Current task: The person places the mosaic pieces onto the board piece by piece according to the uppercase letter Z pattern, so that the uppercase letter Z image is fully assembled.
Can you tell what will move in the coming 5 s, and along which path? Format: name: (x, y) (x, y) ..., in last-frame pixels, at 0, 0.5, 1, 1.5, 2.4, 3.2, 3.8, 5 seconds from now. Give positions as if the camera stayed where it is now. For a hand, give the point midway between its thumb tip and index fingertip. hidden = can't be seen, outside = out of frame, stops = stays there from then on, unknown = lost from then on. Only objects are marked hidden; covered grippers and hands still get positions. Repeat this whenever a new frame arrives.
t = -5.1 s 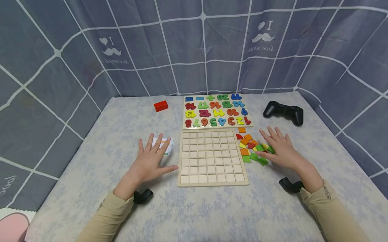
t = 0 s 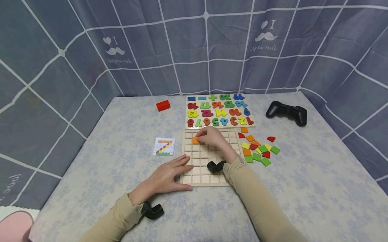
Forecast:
orange square tile: (244, 130) (244, 130) (244, 130) (244, 130) (244, 129) (245, 131) (238, 126) (203, 140)
right hand: (194, 138) (211, 125) (248, 119) (246, 125) (243, 129) (245, 130) (235, 127) (214, 127)

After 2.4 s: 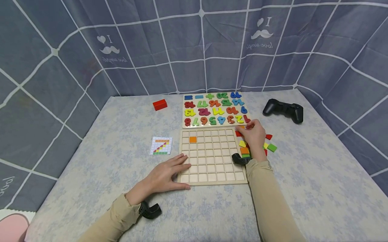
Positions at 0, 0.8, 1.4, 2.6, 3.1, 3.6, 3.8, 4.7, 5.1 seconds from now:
orange square tile: (241, 128) (242, 130) (235, 125) (200, 139) stops
right hand: (241, 127) (242, 129) (233, 125) (211, 125) (237, 124) (245, 128) (245, 130) (245, 134) (245, 134)

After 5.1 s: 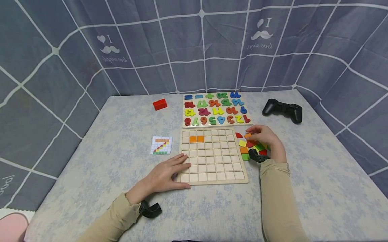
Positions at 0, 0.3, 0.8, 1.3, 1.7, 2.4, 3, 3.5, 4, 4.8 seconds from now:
orange square tile: (248, 136) (250, 135) (212, 135) (208, 139) stops
orange square tile: (244, 150) (244, 150) (244, 150) (244, 150) (244, 150) (244, 150) (243, 150) (243, 150) (243, 150) (223, 136)
right hand: (244, 134) (245, 135) (212, 132) (207, 135) (222, 131) (239, 141) (242, 147) (241, 147) (242, 149) (223, 133)

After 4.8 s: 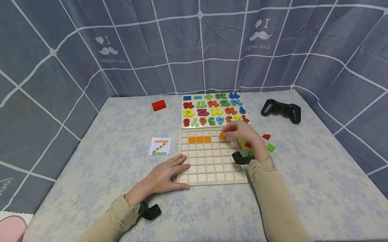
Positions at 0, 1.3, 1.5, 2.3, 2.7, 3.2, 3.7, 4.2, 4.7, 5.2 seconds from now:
orange square tile: (222, 136) (215, 139) stops
orange square tile: (254, 143) (254, 143) (254, 143) (254, 143) (254, 143) (254, 143) (253, 135) (224, 138) stops
right hand: (222, 134) (243, 132) (247, 133) (251, 139) (250, 141) (251, 141) (251, 136) (223, 134) (221, 137) (232, 133)

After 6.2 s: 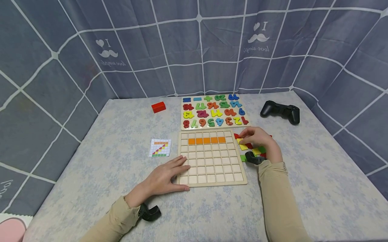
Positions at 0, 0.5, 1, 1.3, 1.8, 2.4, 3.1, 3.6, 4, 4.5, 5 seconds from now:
yellow square tile: (239, 141) (240, 141) (240, 138) (226, 140) (224, 145) stops
red quarter-circle tile: (236, 136) (236, 136) (236, 136) hidden hidden hidden (236, 135) (237, 133) (238, 133) (218, 139) (215, 146)
right hand: (238, 139) (239, 139) (238, 137) (225, 137) (222, 143) (230, 135) (235, 133) (234, 134) (235, 136) (217, 139) (213, 145)

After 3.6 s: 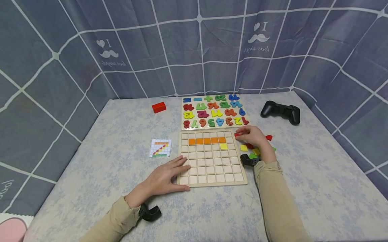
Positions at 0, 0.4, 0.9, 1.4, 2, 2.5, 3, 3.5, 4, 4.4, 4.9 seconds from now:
red quarter-circle tile: (238, 134) (239, 134) (218, 139) (215, 146) (216, 147) (216, 147) (216, 147) (216, 147) (216, 147) (216, 147) hidden
red quarter-circle tile: (250, 146) (250, 146) (250, 146) (250, 146) (250, 146) (250, 146) (250, 146) (248, 144) (248, 142) (243, 143) (213, 151)
right hand: (234, 135) (235, 136) (217, 139) (214, 145) (217, 141) (236, 135) (244, 140) (244, 144) (245, 143) (237, 138) (210, 147)

